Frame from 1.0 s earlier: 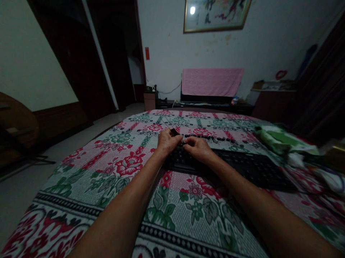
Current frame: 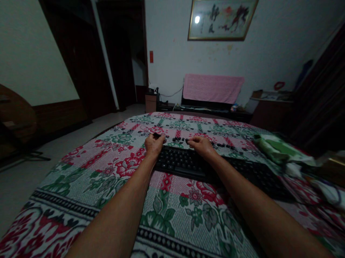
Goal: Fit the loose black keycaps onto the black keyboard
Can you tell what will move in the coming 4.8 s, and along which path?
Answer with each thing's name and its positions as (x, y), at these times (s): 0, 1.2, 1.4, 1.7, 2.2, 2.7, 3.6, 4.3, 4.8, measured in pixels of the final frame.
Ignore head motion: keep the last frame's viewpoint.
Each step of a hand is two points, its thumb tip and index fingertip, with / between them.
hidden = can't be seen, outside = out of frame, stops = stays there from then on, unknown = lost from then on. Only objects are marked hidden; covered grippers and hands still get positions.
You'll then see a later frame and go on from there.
black keycap puller: (156, 135) hidden hidden (162, 136) (166, 138) (170, 140) (166, 137) (176, 136) (176, 138)
black keycap: (188, 141) (177, 139) (178, 139) (178, 139) hidden hidden hidden hidden hidden
right hand: (188, 142)/(188, 142) (179, 138)/(180, 142) (181, 139)/(180, 143) (186, 149)/(184, 150) (183, 152)/(183, 152) (183, 152)/(183, 152) (183, 152)/(181, 149) (184, 149)/(181, 146) (185, 150)/(182, 145)

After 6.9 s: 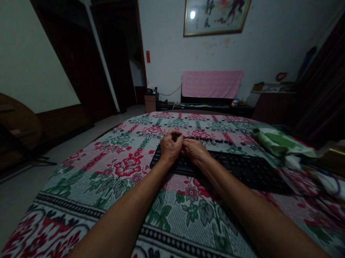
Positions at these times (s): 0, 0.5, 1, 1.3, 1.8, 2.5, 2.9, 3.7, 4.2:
black keycap puller: (175, 136) (155, 136) (158, 137) (159, 137) (159, 137) (161, 134) (164, 138) (166, 138) (167, 139)
left hand: (180, 135)/(180, 134) (163, 136)/(160, 135) (165, 137)/(163, 136) (165, 138)/(163, 136) (165, 138)/(164, 136) (166, 141)/(166, 140) (168, 145)/(167, 143) stops
right hand: (179, 141)/(183, 140) (182, 139)/(182, 139) (182, 143)/(181, 140) (182, 142)/(180, 140) (180, 140)/(179, 137) (188, 159)/(188, 148) (191, 178)/(186, 149) (187, 179)/(183, 150) (187, 179)/(182, 151)

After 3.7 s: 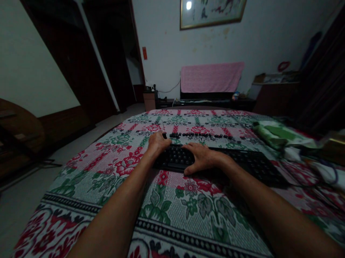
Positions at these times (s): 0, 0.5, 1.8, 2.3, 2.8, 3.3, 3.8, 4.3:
black keycap puller: (164, 135) (166, 137) (165, 134) (168, 133) (172, 134) (165, 132) (161, 133) (162, 132)
black keycap: hidden hidden hidden (179, 145) (182, 145) (186, 140) (182, 136) (184, 135)
left hand: (168, 141)/(167, 140) (168, 141)/(167, 141) (168, 140)/(168, 137) (177, 139)/(177, 140) (180, 139)/(180, 140) (173, 135)/(173, 135) (168, 134)/(167, 134) (169, 135)/(168, 135)
right hand: (186, 175)/(182, 147) (186, 175)/(181, 147) (187, 175)/(181, 148) (182, 148)/(179, 141) (182, 148)/(183, 147) (187, 145)/(184, 142) (184, 136)/(182, 136) (187, 139)/(184, 136)

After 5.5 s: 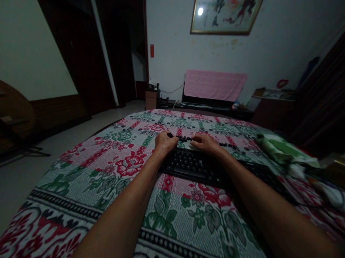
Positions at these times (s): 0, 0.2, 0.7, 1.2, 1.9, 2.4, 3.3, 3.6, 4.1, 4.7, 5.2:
black keycap puller: (170, 135) (171, 135) (173, 138) (175, 139) (176, 140) (173, 139) (182, 137) (184, 137) (172, 133) stops
black keycap: hidden hidden hidden hidden hidden hidden (190, 152) (193, 151) (196, 143) (189, 140) (188, 139)
left hand: (176, 139)/(175, 139) (177, 138)/(176, 141) (177, 141)/(177, 143) (178, 142)/(177, 143) (179, 144)/(178, 145) (176, 143)/(176, 144) (191, 141)/(189, 144) (193, 139)/(192, 144) (180, 133)/(179, 136) stops
right hand: (192, 144)/(190, 141) (198, 164)/(195, 149) (200, 180)/(194, 154) (199, 182)/(194, 153) (199, 182)/(194, 154) (200, 183)/(195, 154) (194, 155)/(190, 152) (194, 154)/(192, 152) (198, 146)/(194, 143) (191, 141)/(190, 141) (190, 140)/(190, 141)

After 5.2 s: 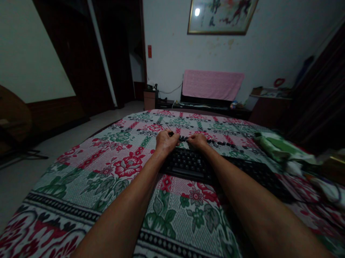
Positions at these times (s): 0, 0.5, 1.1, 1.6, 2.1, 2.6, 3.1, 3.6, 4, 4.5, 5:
black keycap puller: (170, 133) (170, 134) (175, 137) (178, 140) (180, 141) (180, 141) (174, 139) (177, 137) (180, 136) (173, 135) (171, 134)
black keycap: hidden hidden hidden hidden hidden hidden hidden (185, 150) (189, 149) (196, 143) (191, 140)
left hand: (178, 134)/(176, 136) (177, 134)/(176, 136) (179, 140)/(179, 141) (182, 142)/(181, 143) (183, 144)/(182, 145) (182, 144)/(182, 145) (180, 144)/(179, 144) (185, 141)/(185, 143) (190, 140)/(190, 142) (182, 135)/(180, 135) (179, 133)/(178, 135)
right hand: (189, 139)/(189, 140) (190, 142)/(188, 140) (193, 141)/(192, 142) (202, 151)/(199, 152) (202, 151)/(199, 152) (202, 152)/(199, 152) (201, 152)/(199, 153) (196, 152)/(193, 148) (191, 153)/(189, 152) (195, 144)/(194, 142) (194, 141)/(192, 141)

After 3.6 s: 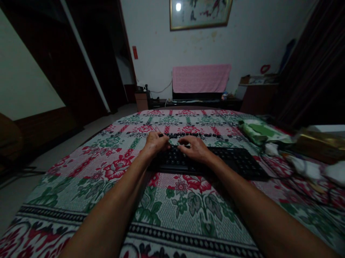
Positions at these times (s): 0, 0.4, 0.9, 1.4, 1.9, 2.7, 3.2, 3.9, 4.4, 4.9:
black keycap: (170, 146) (173, 145) (180, 138) (178, 136) (180, 136) (178, 135) hidden hidden hidden hidden
left hand: (169, 138)/(169, 139) (172, 136)/(172, 138) (165, 132)/(165, 133) (163, 131)/(163, 133) (163, 131)/(163, 133) (163, 132)/(163, 133) (165, 136)/(166, 137) (165, 142)/(166, 143) stops
right hand: (180, 146)/(178, 143) (175, 148)/(174, 147) (180, 140)/(179, 138) (181, 137)/(180, 137) (183, 139)/(180, 136) (180, 136)/(179, 135) (196, 147)/(197, 140) (198, 179)/(192, 147) (192, 178)/(187, 148) (190, 179)/(187, 149)

